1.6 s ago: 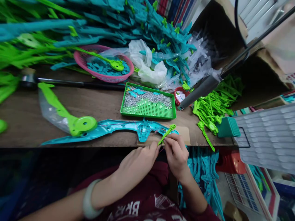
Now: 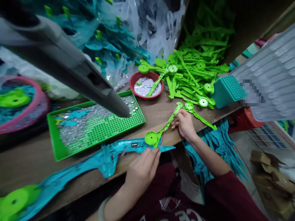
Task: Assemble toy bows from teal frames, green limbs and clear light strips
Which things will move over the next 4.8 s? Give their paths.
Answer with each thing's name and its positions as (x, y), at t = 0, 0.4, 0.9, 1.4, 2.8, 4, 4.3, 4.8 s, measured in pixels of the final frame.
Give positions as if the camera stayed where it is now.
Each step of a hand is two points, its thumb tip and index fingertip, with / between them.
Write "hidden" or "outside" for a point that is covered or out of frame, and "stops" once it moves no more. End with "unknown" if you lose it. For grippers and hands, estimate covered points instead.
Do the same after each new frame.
left hand: (157, 154)/(159, 151) (150, 147)/(151, 144) (151, 148)/(153, 147) (153, 146)/(153, 148) (150, 146)/(150, 151) (150, 150)/(149, 156) (143, 145)/(142, 151) (143, 143)/(141, 149)
right hand: (174, 114)/(179, 115) (173, 112)/(177, 113) (172, 115)/(175, 117) (161, 135)/(163, 136) (159, 133)/(158, 134) (159, 133)/(158, 134) (160, 134)/(158, 135) (151, 148)/(151, 148)

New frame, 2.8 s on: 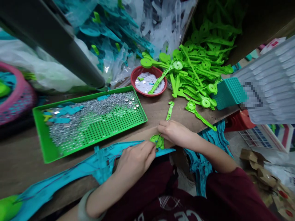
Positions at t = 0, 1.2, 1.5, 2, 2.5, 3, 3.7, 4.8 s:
green limb half with wire channel: (166, 122) (167, 123) (166, 124) (165, 128) (165, 129) (165, 130) (165, 129) (164, 133)
teal bow frame: (100, 163) (100, 163) (100, 163) (100, 163) (107, 165) (138, 152) (107, 170) (102, 169)
left hand: (153, 146)/(152, 151) (152, 150)/(150, 157) (144, 145)/(143, 151) (144, 143)/(142, 149) (129, 145)/(119, 155) (134, 147)/(134, 153) (139, 147)/(135, 153) (138, 143)/(134, 150)
right hand: (160, 132)/(159, 134) (161, 133)/(160, 134) (161, 134)/(159, 134) (152, 149)/(152, 148) (152, 149)/(153, 149) (152, 149)/(153, 150) (152, 150)/(153, 150) (151, 153)/(147, 149)

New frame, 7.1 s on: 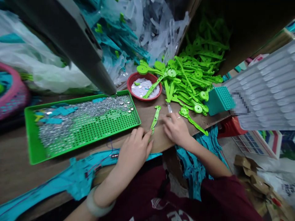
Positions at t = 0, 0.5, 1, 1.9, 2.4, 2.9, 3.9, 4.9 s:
green limb half with wire channel: (153, 128) (153, 129) (152, 128) (153, 127) (153, 126) (153, 127) (152, 127) (149, 135)
clear light strip: (170, 111) (172, 114) (175, 120) (175, 120) (175, 120) (172, 117) (172, 117) (158, 134)
left hand: (150, 140)/(151, 132) (149, 140)/(150, 132) (148, 141)/(151, 132) (149, 141)/(152, 133) (147, 141)/(150, 134) (147, 140)/(150, 136) (149, 137)/(147, 138) (143, 165)/(143, 147)
right hand: (163, 126)/(161, 120) (168, 124)/(168, 116) (156, 138)/(157, 126) (156, 131)/(156, 124) (160, 128)/(153, 128) (166, 126)/(164, 123) (158, 125)/(157, 125) (151, 139)/(156, 135)

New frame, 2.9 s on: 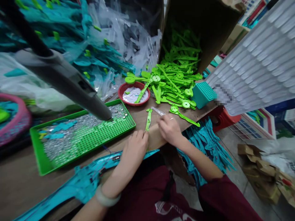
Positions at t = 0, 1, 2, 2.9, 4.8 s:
green limb half with wire channel: (147, 127) (146, 128) (144, 134) (144, 135) (135, 130)
clear light strip: (162, 115) (163, 115) (152, 131) (149, 131) (140, 126)
teal bow frame: (83, 182) (83, 182) (83, 184) (83, 185) (78, 187)
left hand: (144, 140)/(147, 137) (145, 136)/(144, 138) (143, 160)/(141, 146) (142, 160)/(145, 150) (126, 164)/(134, 165)
right hand: (159, 124)/(157, 122) (152, 125)/(151, 125) (146, 136)/(151, 134) (146, 136)/(153, 130) (152, 142)/(145, 135)

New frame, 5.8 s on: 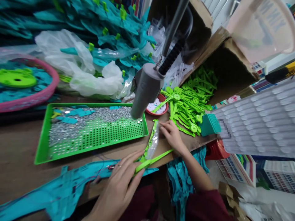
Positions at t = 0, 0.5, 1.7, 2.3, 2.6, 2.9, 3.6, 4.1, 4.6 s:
green limb half with wire channel: (150, 141) (147, 152) (145, 143) (148, 146) (148, 145) (147, 145) (149, 147) (153, 141) (153, 141)
clear light strip: (154, 141) (152, 145) (152, 145) (152, 145) (152, 144) (148, 143) (155, 144) stops
green limb cover with round disc: (152, 161) (169, 153) (166, 135) (171, 129) (170, 128) (170, 128) (173, 132) (152, 145) (150, 144)
teal bow frame: (65, 189) (65, 189) (65, 194) (60, 196) (61, 197) (62, 195) (64, 195) (67, 195) (67, 193)
left hand: (140, 172)/(146, 161) (161, 172)/(169, 166) (143, 172)/(142, 157) (144, 173)/(148, 159) (143, 171)/(148, 161) (142, 171)/(148, 158) (145, 175)/(145, 159) (144, 172)/(137, 150) (144, 174)/(137, 153)
right hand: (164, 128)/(161, 124) (159, 178)/(160, 159) (158, 148)/(157, 136) (163, 145)/(159, 140) (155, 149)/(151, 150) (159, 143)/(153, 142) (164, 142)/(165, 133) (141, 177)/(140, 161) (141, 174)/(139, 158)

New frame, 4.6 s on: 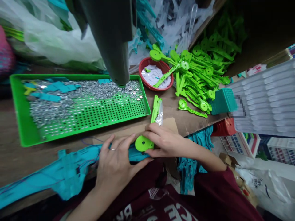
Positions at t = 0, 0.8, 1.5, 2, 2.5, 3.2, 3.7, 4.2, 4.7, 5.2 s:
green limb half with wire channel: (154, 118) (154, 118) (157, 130) (160, 131) (151, 136) (146, 135) (150, 130) (150, 130) (147, 131) (147, 132)
clear light strip: (160, 117) (160, 117) (164, 128) (166, 129) (157, 134) (153, 133) (156, 131) (155, 132) stops
green limb cover with round disc: (152, 123) (154, 124) (158, 127) (161, 128) (152, 134) (147, 135) (152, 129) (150, 129) (149, 130) (149, 131)
grey electric screwdriver: (111, 34) (111, 34) (111, 34) (111, 34) (111, 34) (155, 74) (148, 71) (193, 84) (168, 65) (149, 74)
teal bow frame: (68, 172) (54, 176) stops
left hand: (148, 153)/(137, 133) (148, 155)/(144, 145) (156, 139)/(153, 132) (157, 136)/(156, 137) (142, 133)/(143, 134) (130, 184)/(138, 167) (143, 162)/(153, 146) (140, 168)/(150, 151) (139, 164)/(150, 148) (137, 164)/(146, 148)
right hand: (145, 153)/(141, 137) (145, 156)/(145, 136) (164, 109)/(164, 110) (169, 99)/(166, 103) (165, 107)/(168, 103) (112, 72)/(119, 68) (106, 69)/(117, 65) (166, 83)/(170, 82) (123, 70)/(128, 58) (104, 76)/(115, 69)

